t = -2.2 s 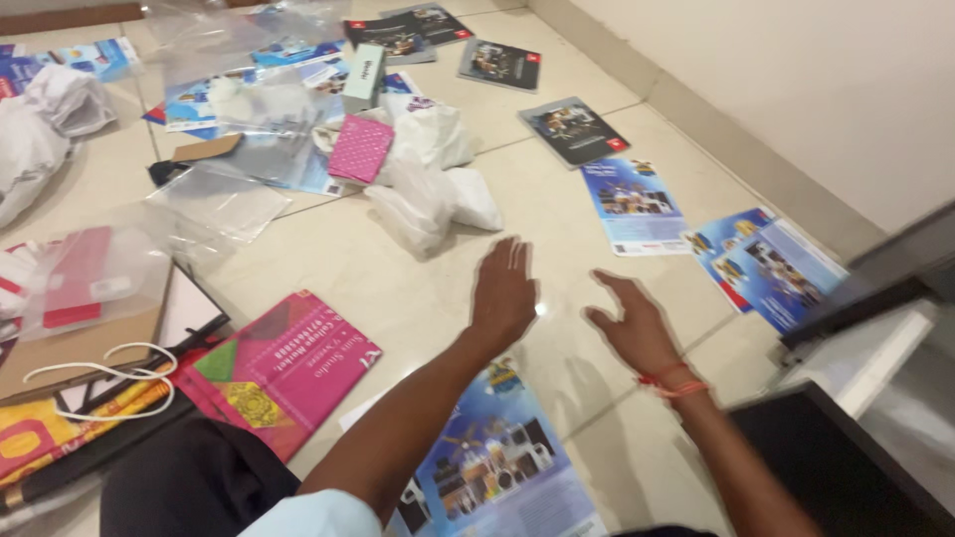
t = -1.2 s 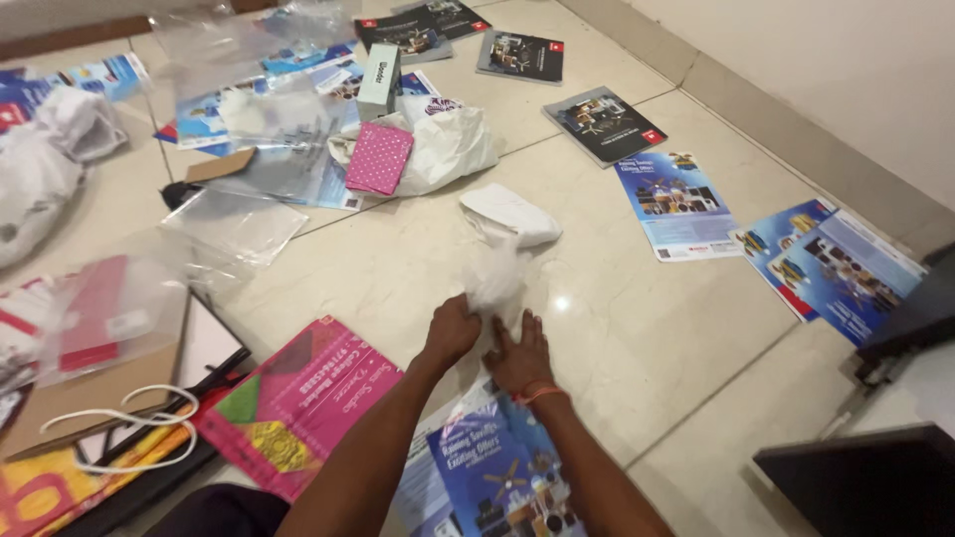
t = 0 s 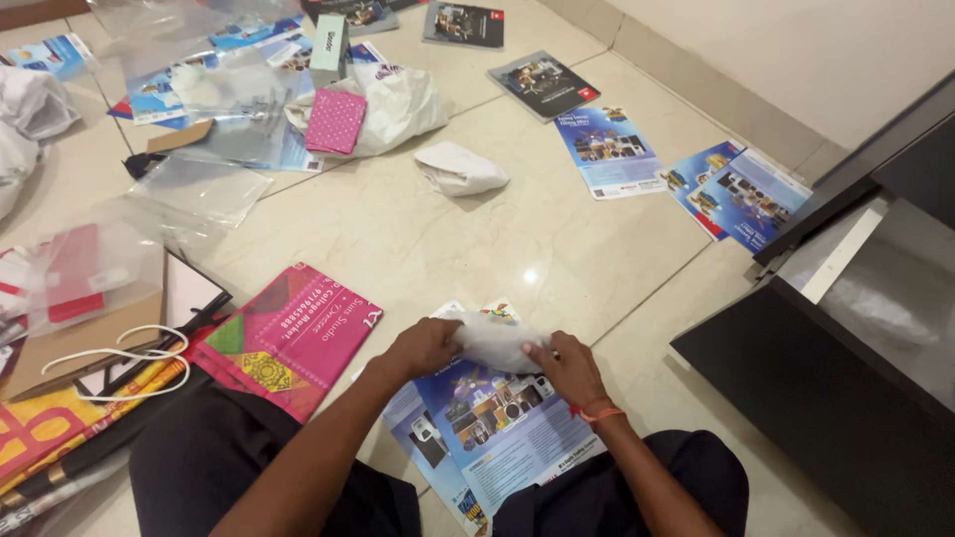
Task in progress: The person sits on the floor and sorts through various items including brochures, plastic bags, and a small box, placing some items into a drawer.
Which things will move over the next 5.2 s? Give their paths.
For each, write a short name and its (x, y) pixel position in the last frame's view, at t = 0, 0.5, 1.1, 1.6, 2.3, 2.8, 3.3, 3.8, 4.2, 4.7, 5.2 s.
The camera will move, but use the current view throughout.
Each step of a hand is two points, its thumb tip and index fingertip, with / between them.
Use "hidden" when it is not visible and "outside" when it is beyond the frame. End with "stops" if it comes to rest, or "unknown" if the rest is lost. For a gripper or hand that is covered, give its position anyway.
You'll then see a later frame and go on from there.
crumpled translucent plastic bag: (497, 342) (486, 333) (486, 334) (488, 342) (558, 336) outside (895, 383) (897, 317) hidden hidden hidden
small white plastic bag: (461, 169) (461, 169) (461, 169) (461, 169) (461, 169) (461, 169) (461, 169) (461, 169) (461, 169) (472, 166) (512, 242)
left hand: (463, 347)/(457, 339) (466, 338)/(472, 298) (488, 357)/(478, 306) (485, 365)/(484, 314) (507, 329)/(539, 305) (896, 315)/outside (849, 379)/(839, 356) (872, 318)/(898, 298) (590, 223)/(599, 194) (473, 198)/(477, 182) (480, 239)/(484, 236)
right hand: (524, 350)/(544, 353) (490, 364)/(496, 321) (483, 370)/(498, 321) (485, 375)/(497, 328) (575, 356)/(568, 321) outside (910, 429)/(884, 378) (860, 321)/(873, 297) (643, 226)/(645, 195) (510, 258)/(517, 236) (517, 256)/(547, 207)

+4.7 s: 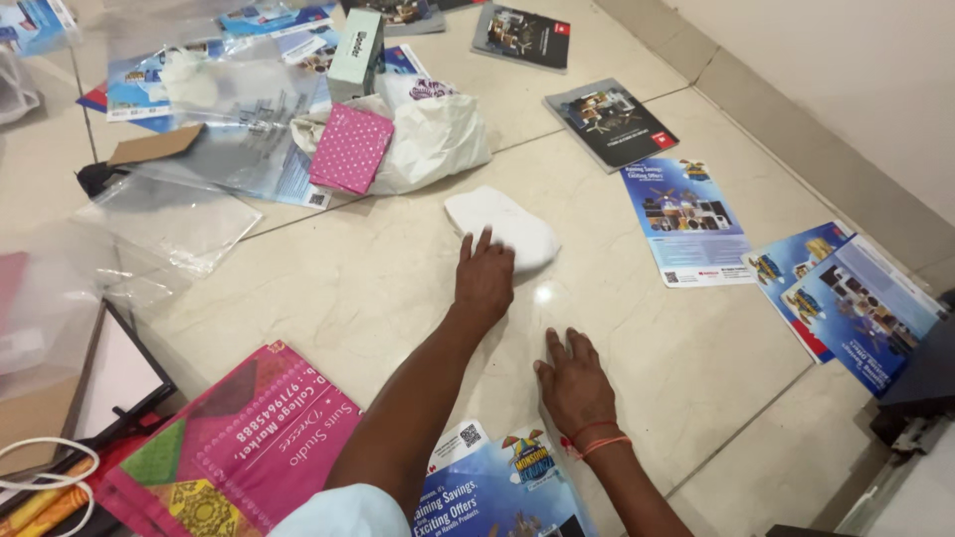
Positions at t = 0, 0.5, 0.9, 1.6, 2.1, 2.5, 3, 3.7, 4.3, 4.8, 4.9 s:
small white plastic bag: (504, 227) (549, 358) (525, 502) outside outside outside outside outside hidden hidden hidden
left hand: (500, 274)/(509, 252) (508, 359)/(513, 351) (495, 466)/(483, 441) (454, 533)/(471, 517) outside (474, 533)/(464, 496) outside/(483, 525) outside outside unknown
right hand: (541, 365)/(553, 333) (557, 390)/(606, 321) (558, 504)/(562, 475) outside/(534, 511) outside/(533, 536) outside/(529, 520) outside/(571, 526) outside outside unknown

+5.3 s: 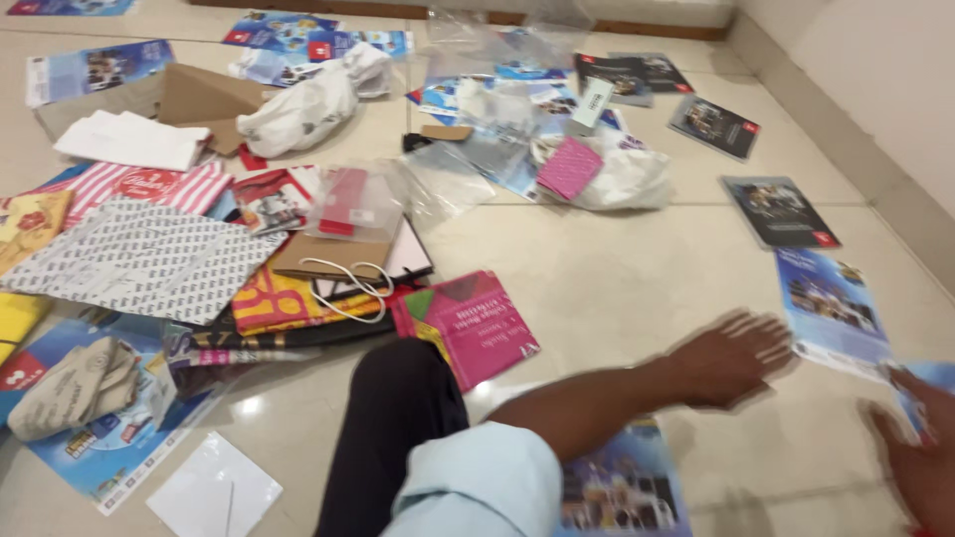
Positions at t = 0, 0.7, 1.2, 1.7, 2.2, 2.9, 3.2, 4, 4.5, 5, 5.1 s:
plain clear plastic bag: (445, 182) (445, 182) (555, 231) (708, 378) (734, 449) (743, 466) (747, 469) (778, 464) (733, 467) (719, 451) (725, 471)
clear babyhug bag with red label: (354, 203) (396, 207) (481, 251) (580, 322) stops
left hand: (760, 391)/(781, 353) (470, 215)/(444, 182) (521, 252)/(536, 233) (619, 344)/(631, 334) (759, 416)/(767, 353) (686, 427)/(668, 379) (684, 416)/(654, 389) (706, 410)/(712, 402) (691, 424)/(692, 419) (684, 401)/(679, 391) (696, 388)/(692, 381)

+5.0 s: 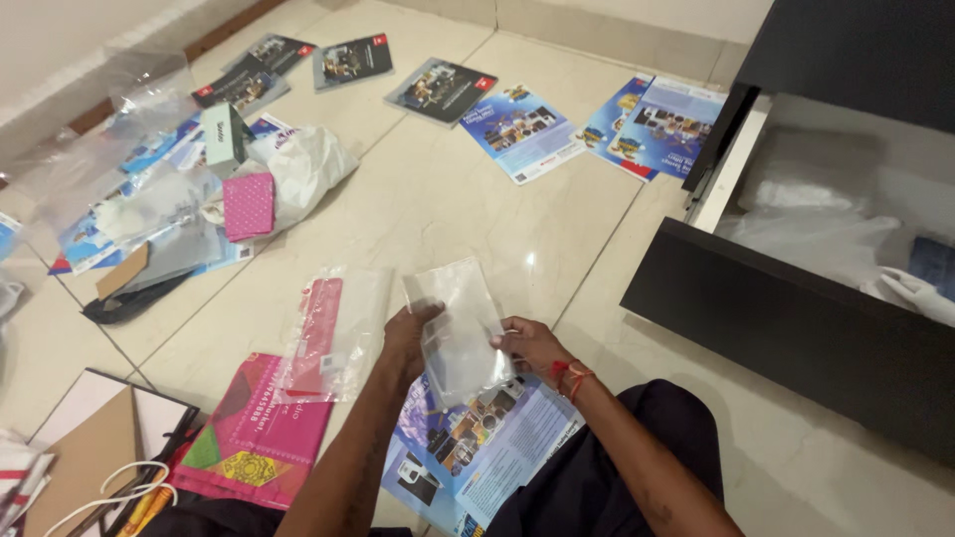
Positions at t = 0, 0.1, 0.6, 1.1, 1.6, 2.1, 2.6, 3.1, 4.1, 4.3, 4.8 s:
plain clear plastic bag: (460, 328) (468, 339) (522, 279) (885, 207) (931, 224) outside (933, 244) hidden hidden hidden hidden
clear babyhug bag with red label: (328, 336) (328, 336) (328, 336) (328, 336) (328, 336) (328, 336) (328, 336) (328, 336) (387, 271) (453, 296) (482, 337)
left hand: (437, 306)/(436, 299) (427, 294)/(429, 287) (446, 238)/(442, 227) (775, 189)/(777, 165) (873, 236)/(873, 243) (921, 290)/(915, 277) (886, 260)/(871, 248) (634, 229)/(645, 189) (400, 314)/(397, 290) (425, 317)/(434, 306) (450, 353)/(450, 358)
right hand: (492, 339)/(492, 333) (499, 336)/(497, 332) (591, 285)/(593, 241) outside outside (893, 272)/(884, 243) (878, 256)/(881, 225) unknown

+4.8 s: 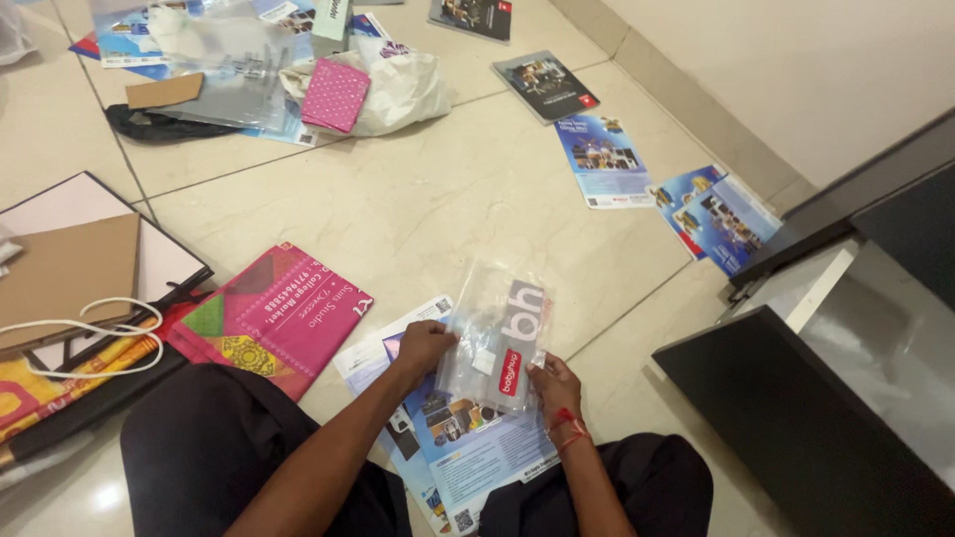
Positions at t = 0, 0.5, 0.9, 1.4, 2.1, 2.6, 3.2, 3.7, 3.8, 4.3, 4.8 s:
clear babyhug bag with red label: (497, 337) (495, 338) (493, 341) (512, 320) outside (953, 436) hidden hidden hidden hidden hidden
pink dotted folded bag: (334, 95) (334, 95) (334, 95) (334, 95) (334, 95) (334, 95) (334, 95) (334, 95) (334, 95) (358, 117) (414, 250)
large off-white plastic bag: (403, 92) (403, 92) (403, 92) (403, 92) (403, 92) (403, 92) (403, 92) (403, 92) (403, 92) (407, 84) (455, 185)
clear plastic bag with black print: (236, 82) (236, 82) (236, 82) (236, 82) (236, 82) (236, 82) (236, 82) (236, 82) (236, 82) (253, 85) (354, 155)
left hand: (457, 339)/(453, 342) (451, 344)/(448, 350) (449, 345)/(447, 354) (460, 341)/(463, 334) (887, 373)/(901, 377) (906, 418)/(925, 387) (683, 290)/(696, 256) (356, 160)/(319, 119) (334, 127)/(286, 86) (364, 83)/(325, 66) (395, 172)/(381, 155)
right hand: (529, 366)/(533, 355) (539, 358)/(540, 357) (537, 365)/(538, 366) (563, 355)/(567, 347) outside outside (710, 285)/(724, 252) (412, 201)/(431, 166) (405, 181)/(428, 147) (386, 175)/(416, 136) (418, 156)/(440, 122)

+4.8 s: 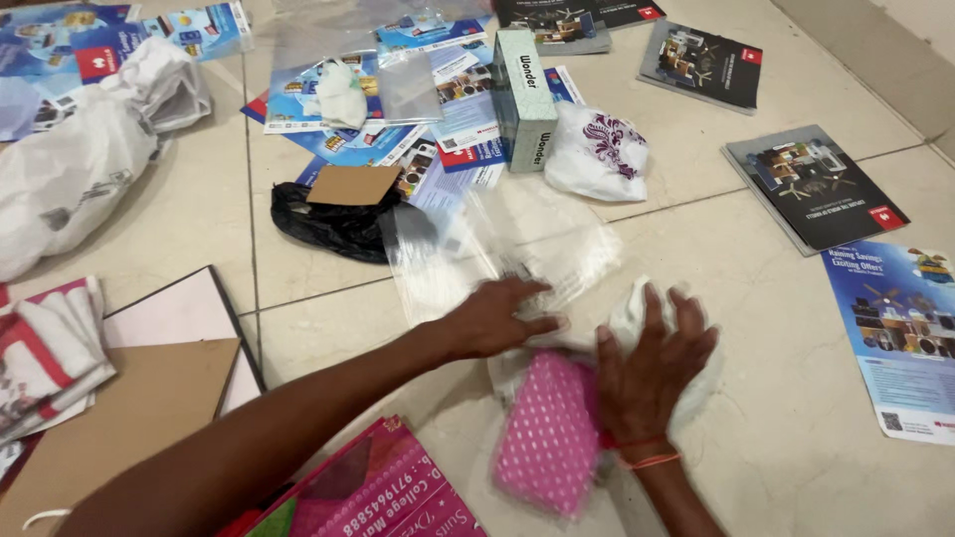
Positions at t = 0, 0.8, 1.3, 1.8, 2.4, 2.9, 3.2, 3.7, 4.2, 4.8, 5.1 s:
pink dotted folded bag: (549, 433) outside stops
large off-white plastic bag: (642, 373) outside stops
clear plastic bag with black print: (500, 268) (526, 311) (530, 447) outside outside stops
white bag with purple print: (600, 151) (612, 168) (625, 321) outside outside outside outside outside outside outside outside
black plastic bag: (346, 224) (409, 212) (441, 304) (443, 367) stops
left hand: (551, 318)/(535, 275) (510, 274)/(493, 228) (526, 390)/(533, 345) (560, 530)/(534, 477) outside outside outside outside outside outside outside
right hand: (595, 323)/(648, 284) (533, 230)/(557, 197) (579, 409)/(568, 360) outside outside outside outside outside outside outside outside

